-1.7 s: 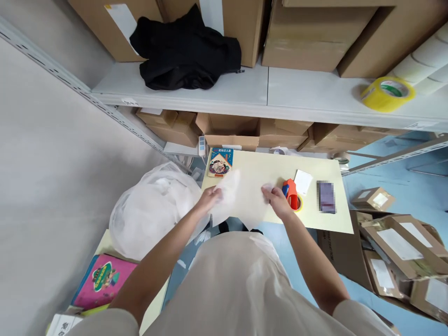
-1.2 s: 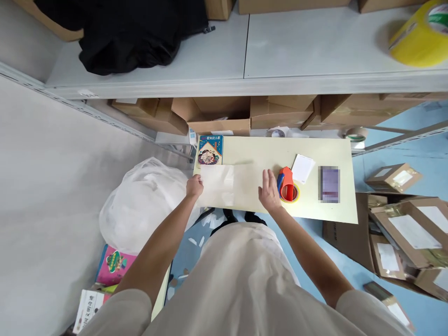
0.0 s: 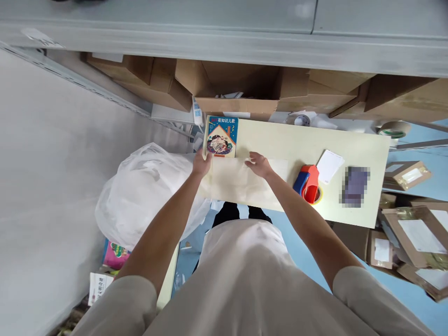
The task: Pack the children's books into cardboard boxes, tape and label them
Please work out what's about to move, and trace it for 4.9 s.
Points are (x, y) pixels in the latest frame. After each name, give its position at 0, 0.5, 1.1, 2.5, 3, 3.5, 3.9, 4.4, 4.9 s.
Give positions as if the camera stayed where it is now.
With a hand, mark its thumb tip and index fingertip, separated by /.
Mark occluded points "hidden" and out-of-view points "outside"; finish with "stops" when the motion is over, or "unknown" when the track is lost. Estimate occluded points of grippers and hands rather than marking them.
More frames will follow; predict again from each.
white foam wrap sheet: (244, 181) (244, 181) (244, 181) (244, 181) (244, 181) (249, 184) (254, 187) (248, 186) (255, 180)
small blue children's book: (221, 137) (219, 137) (238, 151) (268, 179) (267, 180) (266, 179) (279, 181) (248, 184) (256, 179)
left hand: (211, 155)/(205, 149) (207, 145)/(209, 147) (225, 170)/(224, 159) (264, 203)/(259, 184) (265, 202)/(261, 186) (261, 197)/(257, 182) (285, 198)/(280, 186) (239, 185)/(240, 181) (242, 181)/(240, 169)
right hand: (246, 162)/(248, 154) (229, 149)/(232, 148) (250, 169)/(252, 163) (267, 198)/(282, 184) (275, 192)/(275, 187) unknown

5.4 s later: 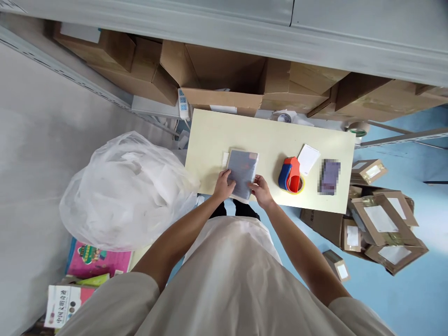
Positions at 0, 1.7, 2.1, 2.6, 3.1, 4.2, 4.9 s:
white foam wrap sheet: (241, 174) (208, 142) (208, 131) stops
small blue children's book: (242, 174) (209, 140) (208, 130) stops
left hand: (233, 181)/(232, 171) (198, 153)/(196, 145) (194, 143)/(194, 134) (186, 173)/(187, 165) (178, 248)/(176, 234) outside outside
right hand: (248, 183)/(252, 179) (216, 164)/(219, 150) (218, 152)/(224, 141) (230, 170)/(233, 163) (220, 206)/(220, 199) outside outside

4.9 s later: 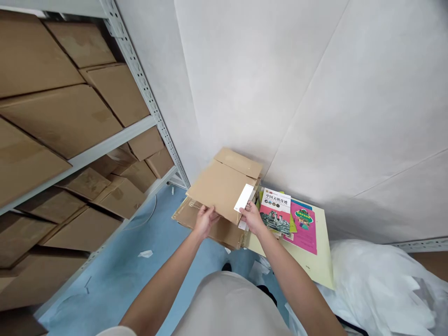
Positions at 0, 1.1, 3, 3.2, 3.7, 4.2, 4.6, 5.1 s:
brown cardboard box with narrow white label: (225, 185) hidden (179, 140) (203, 150) (343, 236) hidden hidden hidden
right hand: (238, 208)/(243, 202) (231, 208)/(238, 194) (243, 208)/(241, 200) (261, 202)/(261, 194) (423, 283)/(410, 264) outside unknown

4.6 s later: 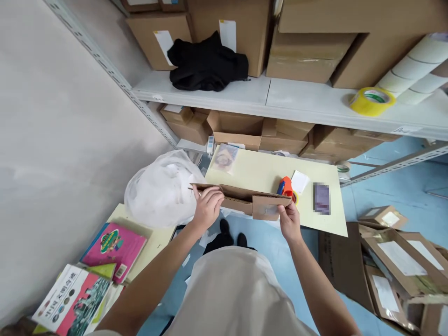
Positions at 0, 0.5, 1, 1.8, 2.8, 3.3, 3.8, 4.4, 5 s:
brown cardboard box with narrow white label: (242, 202) (246, 170) (249, 169) (255, 171) (252, 174) (254, 183) (254, 185) (252, 186) (245, 183)
orange and blue tape dispenser: (286, 189) (286, 189) (286, 189) (286, 189) (286, 189) (286, 189) (288, 191) (298, 186) (276, 186)
left hand: (220, 198)/(225, 200) (235, 188)/(243, 193) (232, 176)/(232, 167) (239, 177)/(239, 173) (234, 177)/(236, 166) (237, 184)/(240, 176) (244, 198)/(248, 187) (244, 199)/(248, 187) (249, 187)/(250, 181)
right hand: (281, 204)/(279, 202) (267, 180)/(271, 173) unknown

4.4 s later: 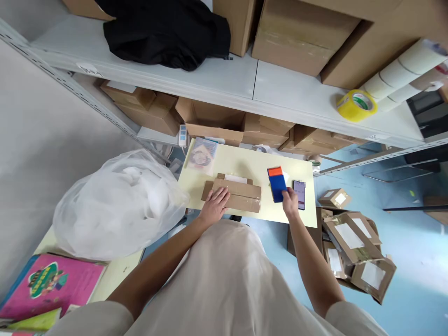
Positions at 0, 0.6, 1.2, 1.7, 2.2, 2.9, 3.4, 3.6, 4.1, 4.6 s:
brown cardboard box with narrow white label: (234, 195) (228, 196) (251, 201) (251, 201) (251, 201) (251, 201) (251, 201) (251, 201) (251, 201) hidden
orange and blue tape dispenser: (277, 184) (255, 190) (254, 192) (253, 192) (245, 194) (255, 190) (289, 199) (282, 203) (269, 193) (265, 194)
left hand: (226, 208)/(230, 194) (232, 199)/(232, 190) (242, 183)/(241, 185) (231, 181)/(237, 186) (225, 187)/(225, 192) (204, 187)/(205, 191) (226, 196)/(226, 199) (230, 201)/(229, 204) (224, 191)/(222, 195) unknown
right hand: (282, 190)/(280, 192) (264, 182)/(270, 193) (264, 184)/(270, 195) (263, 184)/(269, 194) (256, 187)/(264, 198) (263, 183)/(272, 193) (298, 192)/(308, 203) (292, 196)/(301, 206) (274, 185)/(281, 195) (272, 186)/(281, 196)

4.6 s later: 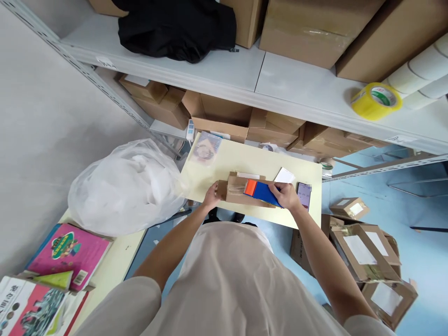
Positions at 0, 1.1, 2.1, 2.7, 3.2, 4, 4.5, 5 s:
brown cardboard box with narrow white label: hidden (241, 182) (247, 180) (241, 181) (238, 185) (234, 178) (233, 184) (232, 186)
orange and blue tape dispenser: (262, 192) (290, 186) (298, 191) (290, 191) (285, 203) (268, 210) stops
right hand: (270, 185)/(279, 196) (286, 183)/(292, 193) (287, 189)/(292, 197) (284, 199)/(285, 200) (263, 210)/(272, 195) (265, 181)/(262, 182) (255, 200)/(262, 190) (261, 202)/(261, 200)

